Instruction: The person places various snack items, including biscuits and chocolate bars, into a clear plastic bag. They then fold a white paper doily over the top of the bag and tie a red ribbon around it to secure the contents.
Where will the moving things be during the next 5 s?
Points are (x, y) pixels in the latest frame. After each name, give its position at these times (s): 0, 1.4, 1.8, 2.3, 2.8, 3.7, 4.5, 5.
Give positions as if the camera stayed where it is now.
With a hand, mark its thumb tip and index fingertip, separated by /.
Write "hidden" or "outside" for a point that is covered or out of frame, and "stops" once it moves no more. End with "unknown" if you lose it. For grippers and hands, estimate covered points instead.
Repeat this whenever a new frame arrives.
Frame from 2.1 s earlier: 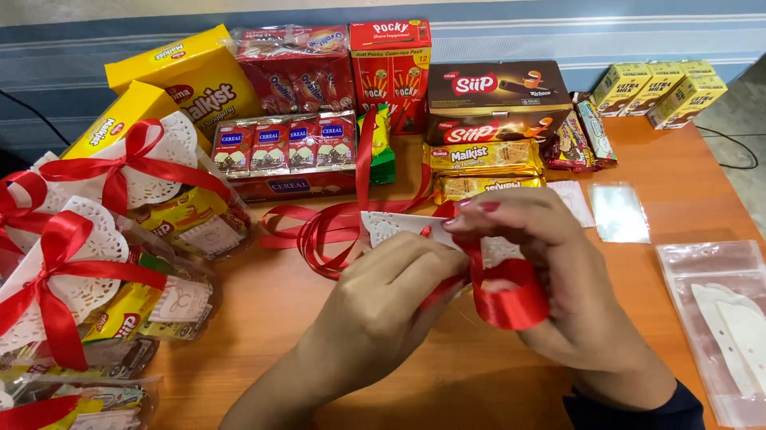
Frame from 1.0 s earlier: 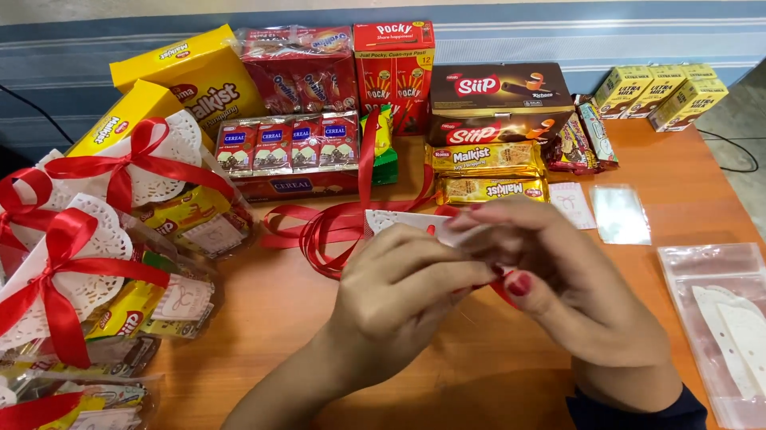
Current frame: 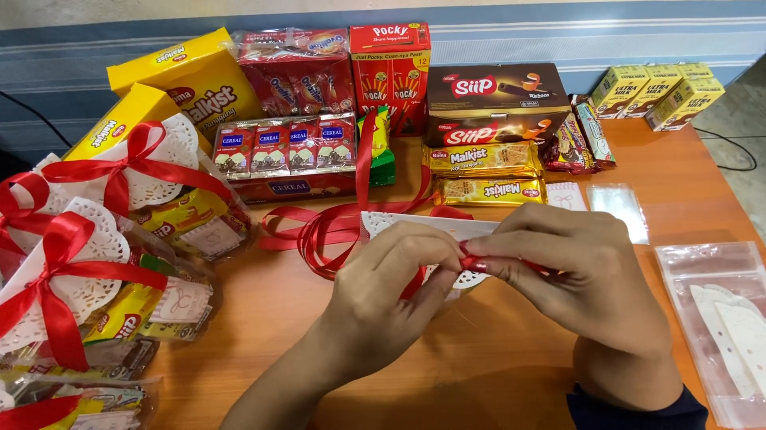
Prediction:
clear snack bag with white doily top: (437, 256) (454, 256) (453, 261) (454, 261) (455, 262) (458, 263) (443, 265) (443, 266)
cut length of red satin ribbon: (469, 259) (480, 210) (492, 196) (475, 211) (453, 234) (447, 247) (426, 268) (416, 272)
left hand: (454, 262)/(450, 262) (436, 233)/(448, 207) (435, 239)/(450, 226) (434, 237)/(449, 219) (436, 237)/(444, 229) (430, 228)/(442, 243) (409, 310)/(424, 314) (405, 319)/(409, 317)
right hand: (481, 259)/(470, 248) (514, 165)/(501, 159) (468, 208)/(453, 207) (467, 234)/(450, 232) (462, 233)/(452, 226) (505, 202)/(470, 196) (470, 243)/(448, 221) (470, 243)/(446, 218)

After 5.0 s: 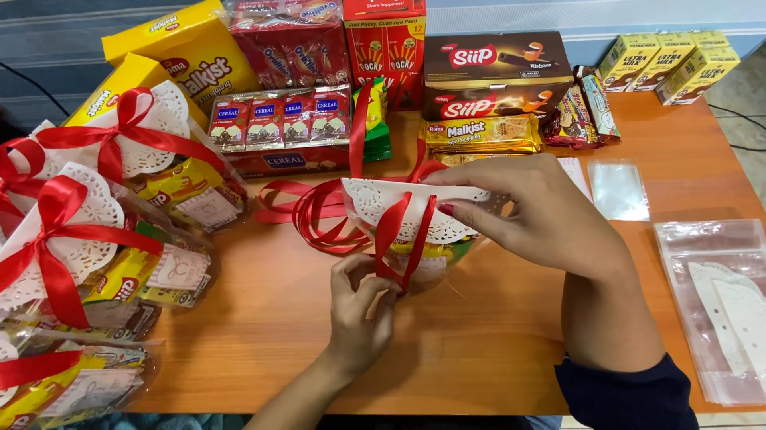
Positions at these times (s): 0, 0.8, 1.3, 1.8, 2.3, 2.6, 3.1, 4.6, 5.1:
clear snack bag with white doily top: (421, 229) (423, 231) (420, 231) (417, 237) (418, 232) (412, 239) stops
cut length of red satin ribbon: (401, 239) (398, 240) (424, 261) (419, 281) (411, 268) (414, 253) (412, 224) stops
left hand: (392, 287)/(395, 285) (383, 291)/(391, 289) (417, 342)/(421, 346) (420, 405)/(409, 403) (396, 370)/(412, 341) (392, 214)/(370, 201) (391, 222)/(381, 192) (409, 251)/(428, 199) (411, 230)/(426, 211)
right hand: (449, 206)/(426, 181) (448, 206)/(427, 183) (447, 205)/(425, 183) (448, 207)/(427, 177) (448, 203)/(437, 174) (443, 235)/(440, 205) (431, 226)/(413, 216) (438, 238)/(423, 208) (436, 234)/(435, 215)

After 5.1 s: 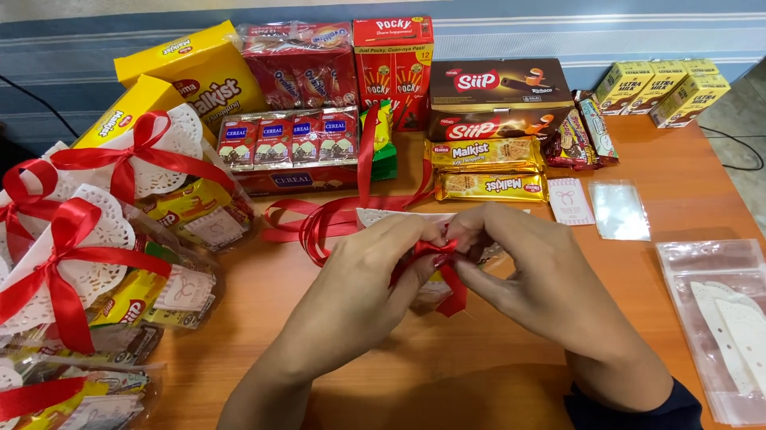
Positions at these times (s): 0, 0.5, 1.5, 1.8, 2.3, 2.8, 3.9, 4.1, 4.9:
cut length of red satin ribbon: (438, 254) (441, 257) (428, 254) (428, 251) (433, 251) (437, 236) (443, 252) (439, 248) (445, 232)
left hand: (433, 258)/(448, 239) (429, 261)/(441, 250) (430, 246)/(436, 242) (427, 242)/(432, 237) (426, 245)/(430, 236) (434, 246)/(416, 221) (426, 253)/(455, 242) (412, 258)/(433, 235) (360, 219)/(376, 220)
right hand: (455, 260)/(455, 242) (451, 242)/(447, 230) (452, 256)/(450, 245) (458, 248)/(444, 259) (457, 259)/(421, 236) (460, 249)/(437, 218) (444, 263)/(457, 242) (442, 260)/(451, 230) (499, 254)/(501, 254)

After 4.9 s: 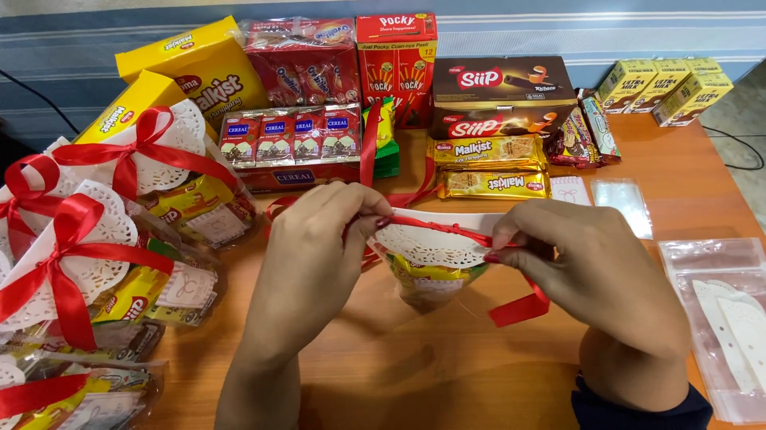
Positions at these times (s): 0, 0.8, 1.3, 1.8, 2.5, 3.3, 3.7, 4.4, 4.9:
cut length of red satin ribbon: (450, 231) (440, 221) (444, 226) (440, 238) (452, 230) (453, 234) (448, 242) (445, 249) (448, 255)
left hand: (365, 217)/(381, 217) (400, 247)/(393, 232) (389, 272)/(382, 270) (415, 247)/(425, 242) (424, 225)/(436, 217) (430, 234)/(441, 224) (438, 239)/(440, 221) (431, 238)/(416, 246) (446, 246)/(433, 257)
right hand: (504, 252)/(506, 252) (485, 265)/(483, 241) (490, 263)/(490, 248) (475, 261)/(462, 251) (483, 227)/(476, 218) (469, 231)/(449, 208) (466, 237)/(437, 223) (457, 286)/(445, 236) (466, 257)/(484, 259)

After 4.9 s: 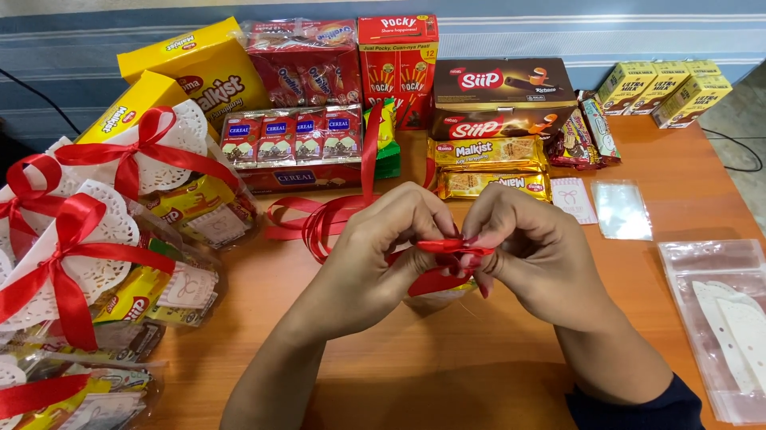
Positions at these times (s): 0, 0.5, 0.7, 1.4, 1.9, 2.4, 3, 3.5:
left hand: (449, 245)/(435, 255) (442, 241)/(453, 256) (449, 247)/(466, 252) (454, 266)/(457, 251) (446, 248)/(446, 232) (431, 243)/(444, 232) (433, 242)/(452, 217) (420, 236)/(411, 216)
right hand: (468, 255)/(486, 257) (488, 236)/(494, 233) (485, 235)/(493, 234) (471, 251)/(488, 252) (469, 238)/(473, 249) (466, 237)/(468, 243) (473, 249)/(466, 262) (477, 252)/(470, 263)

